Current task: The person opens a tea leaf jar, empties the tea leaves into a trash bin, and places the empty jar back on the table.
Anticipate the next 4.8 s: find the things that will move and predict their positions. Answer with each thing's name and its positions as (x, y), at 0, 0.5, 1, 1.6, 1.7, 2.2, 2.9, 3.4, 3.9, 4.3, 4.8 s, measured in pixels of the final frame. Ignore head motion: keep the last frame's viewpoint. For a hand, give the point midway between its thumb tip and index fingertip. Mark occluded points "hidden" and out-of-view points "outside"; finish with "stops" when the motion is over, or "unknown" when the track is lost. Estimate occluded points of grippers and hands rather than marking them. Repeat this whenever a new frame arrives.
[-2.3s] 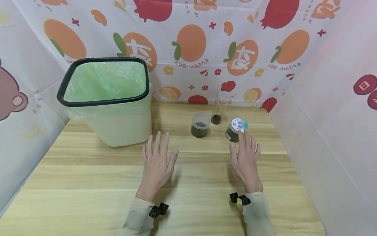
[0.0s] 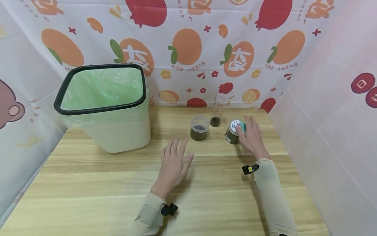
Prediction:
clear plastic tea jar with white label: (233, 134) (233, 134) (233, 133) (233, 133) (233, 133) (234, 132) (233, 127) (231, 124) (221, 124) (217, 124) (212, 125)
round jar lid with floral sticker: (238, 127) (238, 127) (238, 127) (238, 127) (237, 127) (239, 125) (239, 121) (237, 118) (228, 119) (223, 118) (218, 119)
left hand: (179, 147) (181, 149) (182, 149) (180, 150) (180, 150) (179, 149) (178, 146) (179, 143) (181, 141) (182, 140) (184, 139)
right hand: (231, 120) (227, 121) (225, 124) (224, 127) (225, 127) (226, 125) (226, 120) (223, 117) (215, 116) (210, 116) (204, 117)

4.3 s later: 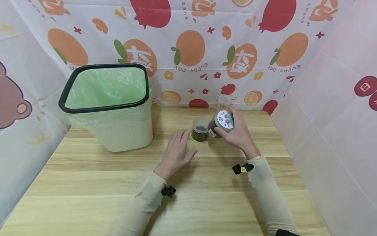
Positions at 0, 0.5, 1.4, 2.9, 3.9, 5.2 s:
clear plastic tea jar with white label: (219, 125) (214, 125) (206, 127) (201, 131) (200, 132) (200, 138)
round jar lid with floral sticker: (225, 119) (220, 120) (213, 122) (209, 128) (209, 129) (208, 135)
left hand: (184, 140) (186, 139) (191, 136) (190, 133) (188, 134) (189, 139)
right hand: (212, 117) (206, 118) (199, 120) (191, 126) (191, 130) (191, 137)

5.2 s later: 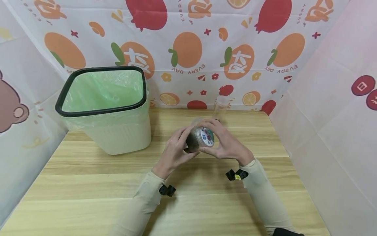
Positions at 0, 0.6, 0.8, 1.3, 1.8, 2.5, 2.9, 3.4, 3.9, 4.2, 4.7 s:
clear plastic tea jar with white label: (197, 139) (197, 142) (197, 143) (196, 141) (196, 142) (195, 141) (194, 142) (194, 144) (194, 144) (193, 142) (189, 140)
round jar lid with floral sticker: (206, 136) (210, 140) (210, 140) (207, 137) (207, 134) (206, 136) (205, 138) (205, 141) (206, 141) (213, 139) (218, 130)
left hand: (187, 140) (189, 143) (189, 143) (187, 142) (187, 142) (186, 142) (185, 142) (185, 144) (185, 144) (182, 144) (178, 142)
right hand: (188, 139) (194, 149) (192, 147) (195, 123) (191, 128) (188, 135) (188, 139) (190, 145) (193, 146) (199, 144) (205, 131)

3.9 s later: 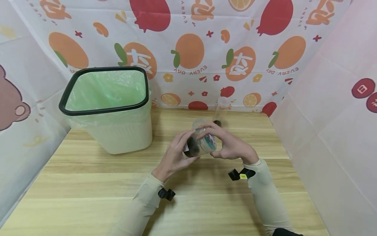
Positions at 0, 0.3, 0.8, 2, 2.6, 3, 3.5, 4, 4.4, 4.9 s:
clear plastic tea jar with white label: (196, 144) (194, 143) (191, 140) (190, 140) (189, 141) (189, 141) (190, 141) (189, 141) (188, 139) (184, 135)
round jar lid with floral sticker: (208, 142) (215, 140) (220, 131) (249, 112) (245, 120) (245, 123) (246, 125) (248, 124) (248, 127) (248, 127)
left hand: (187, 144) (184, 144) (180, 142) (178, 143) (178, 143) (178, 143) (179, 143) (178, 143) (177, 141) (175, 137)
right hand: (195, 147) (201, 145) (207, 132) (236, 109) (233, 119) (234, 124) (236, 125) (239, 119) (244, 110) (238, 97)

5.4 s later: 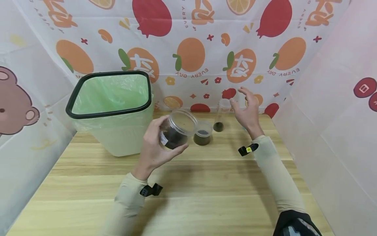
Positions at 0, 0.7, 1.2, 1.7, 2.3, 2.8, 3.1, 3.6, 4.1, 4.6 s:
clear plastic tea jar with white label: (177, 130) (145, 109) (128, 98) (111, 91) (107, 88) (104, 88) (98, 86) (99, 86) (100, 86) (103, 87)
left hand: (168, 131) (135, 112) (115, 103) (99, 93) (95, 90) (91, 88) (85, 87) stops
right hand: (224, 93) (197, 95) (175, 99) (157, 101) (138, 104) (123, 110) stops

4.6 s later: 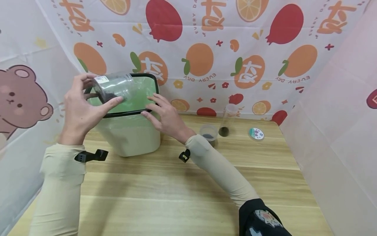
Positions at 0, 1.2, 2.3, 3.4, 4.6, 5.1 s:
left hand: (98, 88) (105, 83) (105, 83) (107, 84) (111, 86) (110, 85)

